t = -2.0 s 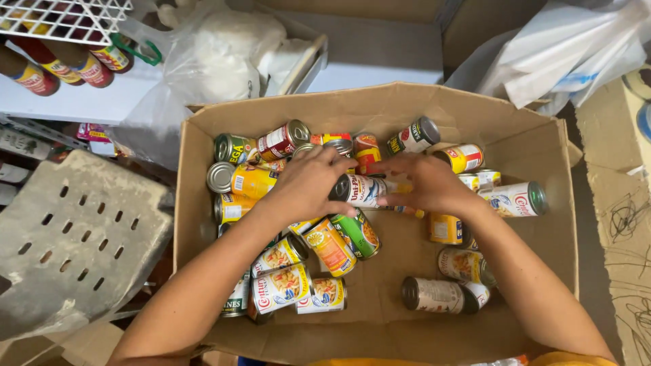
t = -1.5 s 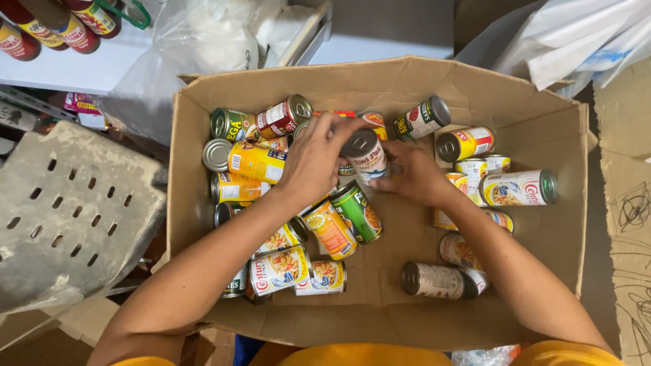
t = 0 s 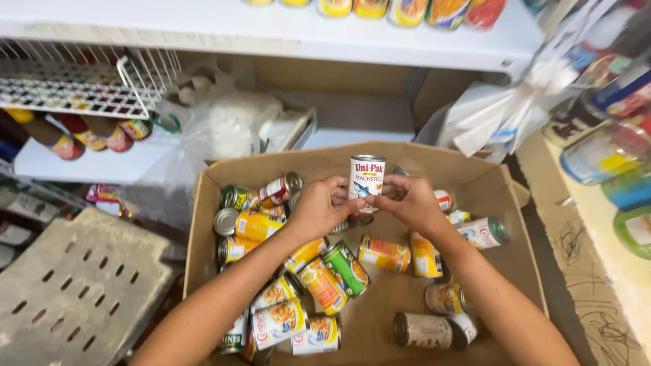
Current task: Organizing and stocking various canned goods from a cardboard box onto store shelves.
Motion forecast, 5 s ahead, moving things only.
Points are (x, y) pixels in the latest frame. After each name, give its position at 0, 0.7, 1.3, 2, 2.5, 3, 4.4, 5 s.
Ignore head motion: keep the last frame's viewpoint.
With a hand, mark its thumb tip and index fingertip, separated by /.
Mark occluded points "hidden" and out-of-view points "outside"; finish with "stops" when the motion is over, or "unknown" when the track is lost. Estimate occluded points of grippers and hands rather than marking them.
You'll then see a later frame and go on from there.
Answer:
white Uni-Pak mackerel can: (366, 182) outside outside outside outside outside hidden hidden
left hand: (362, 204)/(355, 190) (321, 39)/(309, 6) outside outside outside (332, 43)/outside (293, 224)/(296, 196) (274, 223)/(278, 197)
right hand: (371, 200)/(370, 185) (330, 36)/(338, 1) outside outside outside (341, 56)/(344, 10) (352, 217)/(349, 208) (329, 206)/(326, 195)

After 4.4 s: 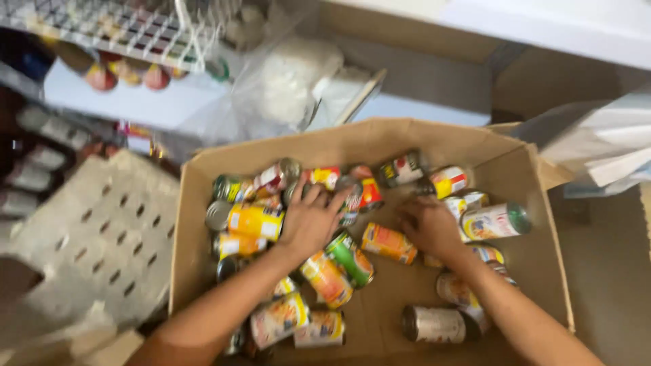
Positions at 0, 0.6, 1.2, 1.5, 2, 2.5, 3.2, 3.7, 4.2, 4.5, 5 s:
Young's Town sardines can: (349, 197) (349, 197) (349, 197) (349, 197) (349, 197) (347, 179) (346, 184) (348, 176) (390, 64) outside outside
left hand: (336, 220)/(344, 189) (315, 217)/(324, 189) (289, 215)/(293, 177) (301, 224)/(306, 179) (308, 210)/(321, 172) (331, 212)/(344, 165) (329, 212)/(323, 189) (333, 204)/(331, 180) (360, 100)/(351, 57) outside outside
right hand: (403, 219)/(400, 207) (385, 208)/(381, 194) (394, 223)/(389, 211) (382, 210)/(379, 193) (367, 215)/(365, 180) (358, 204)/(368, 170) (342, 207)/(361, 184) (343, 202)/(355, 181) (368, 109)/(394, 51) outside outside

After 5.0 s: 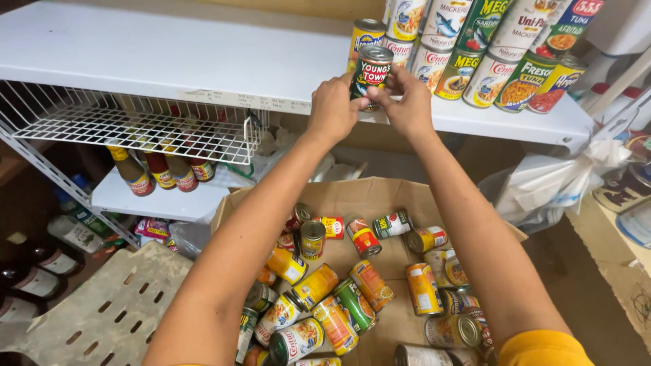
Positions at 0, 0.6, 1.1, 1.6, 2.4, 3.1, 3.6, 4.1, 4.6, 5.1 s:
Young's Town sardines can: (371, 77) (364, 75) (358, 70) (349, 64) (349, 62) (350, 62) (350, 63) (352, 57) stops
left hand: (365, 102)/(355, 79) (360, 100)/(347, 95) (354, 98)/(339, 95) (348, 92)/(333, 91) (344, 94)/(338, 90) (328, 17)/(341, 45) (332, 25)/(341, 42) (328, 14)/(331, 19) (344, 105)/(351, 96) (332, 240)/(333, 227)
right hand: (371, 90)/(383, 62) (366, 102)/(378, 91) (361, 98)/(372, 90) (351, 90)/(368, 105) (359, 98)/(362, 90) (357, 94)/(360, 83) (356, 96)/(361, 83) (360, 88)/(366, 78) (373, 114)/(372, 98) (363, 259)/(351, 240)

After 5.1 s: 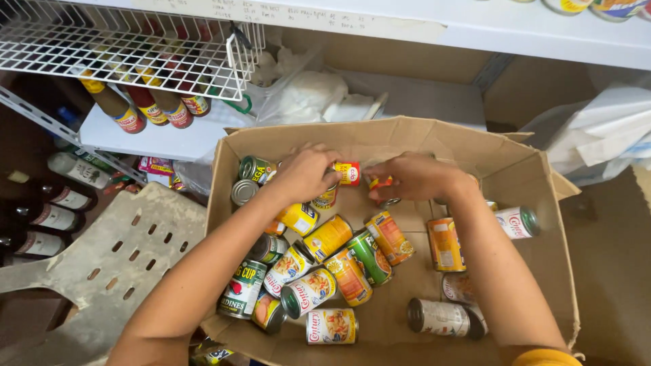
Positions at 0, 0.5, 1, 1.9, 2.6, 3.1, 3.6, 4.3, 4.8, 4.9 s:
red and yellow CDO Karne Norte can: (346, 174) (344, 164) (355, 162) (377, 78) outside outside outside outside outside outside
left hand: (339, 176)/(341, 160) (337, 192)/(334, 161) (345, 184)/(334, 152) (378, 120)/(363, 69) (396, 10)/outside outside outside outside outside outside
right hand: (375, 200)/(362, 177) (353, 186)/(349, 150) (356, 182)/(353, 145) (381, 108)/(384, 74) outside outside outside outside outside outside

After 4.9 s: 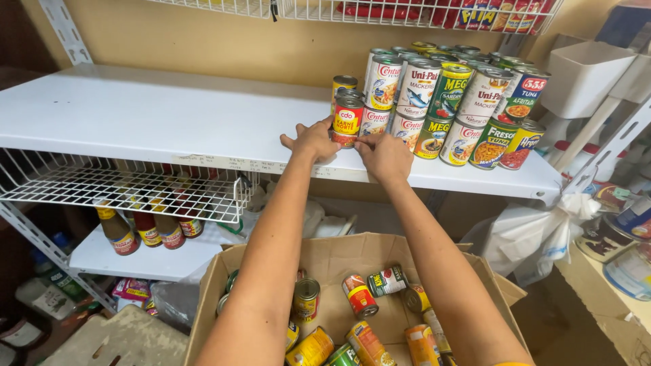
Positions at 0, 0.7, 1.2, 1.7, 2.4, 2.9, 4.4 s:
small green King Cup sardines can: (387, 281) (387, 281) (387, 281) (387, 281) (393, 260) (385, 272) (386, 282)
left hand: (341, 150)/(332, 116) (342, 146)/(330, 133) (345, 145)/(328, 127) (373, 204)/(375, 189) (376, 270)/(374, 252) (379, 264)/(372, 271) (382, 287)/(364, 304)
right hand: (356, 145)/(360, 139) (355, 147)/(361, 144) (356, 148)/(363, 140) (394, 234)/(387, 223) (411, 275)/(412, 250) (387, 290)/(397, 280) (390, 286)/(383, 279)

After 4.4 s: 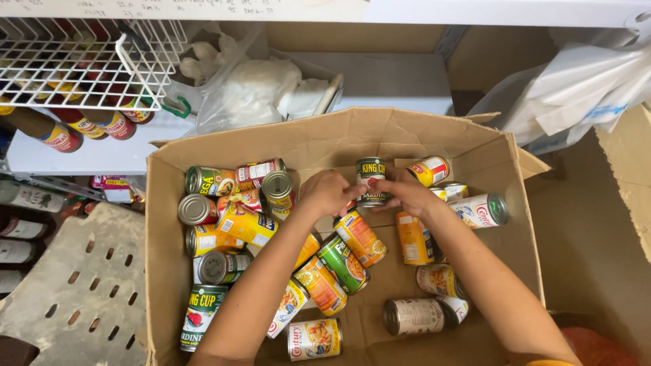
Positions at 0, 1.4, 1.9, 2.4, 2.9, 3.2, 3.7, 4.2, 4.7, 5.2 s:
small green King Cup sardines can: (371, 182) outside outside outside outside outside outside outside outside hidden
white Century tuna can with green lid: (254, 340) (254, 340) (254, 340) (254, 340) (254, 340) (254, 340) (254, 340) (254, 340) (254, 340) (301, 332)
left hand: (366, 189)/(344, 208) outside outside outside outside outside outside outside outside outside/(314, 336)
right hand: (376, 185)/(368, 176) (296, 21)/outside (282, 9)/outside outside outside (278, 1)/outside (276, 3)/outside (279, 6)/outside (301, 28)/outside (362, 334)/(332, 297)

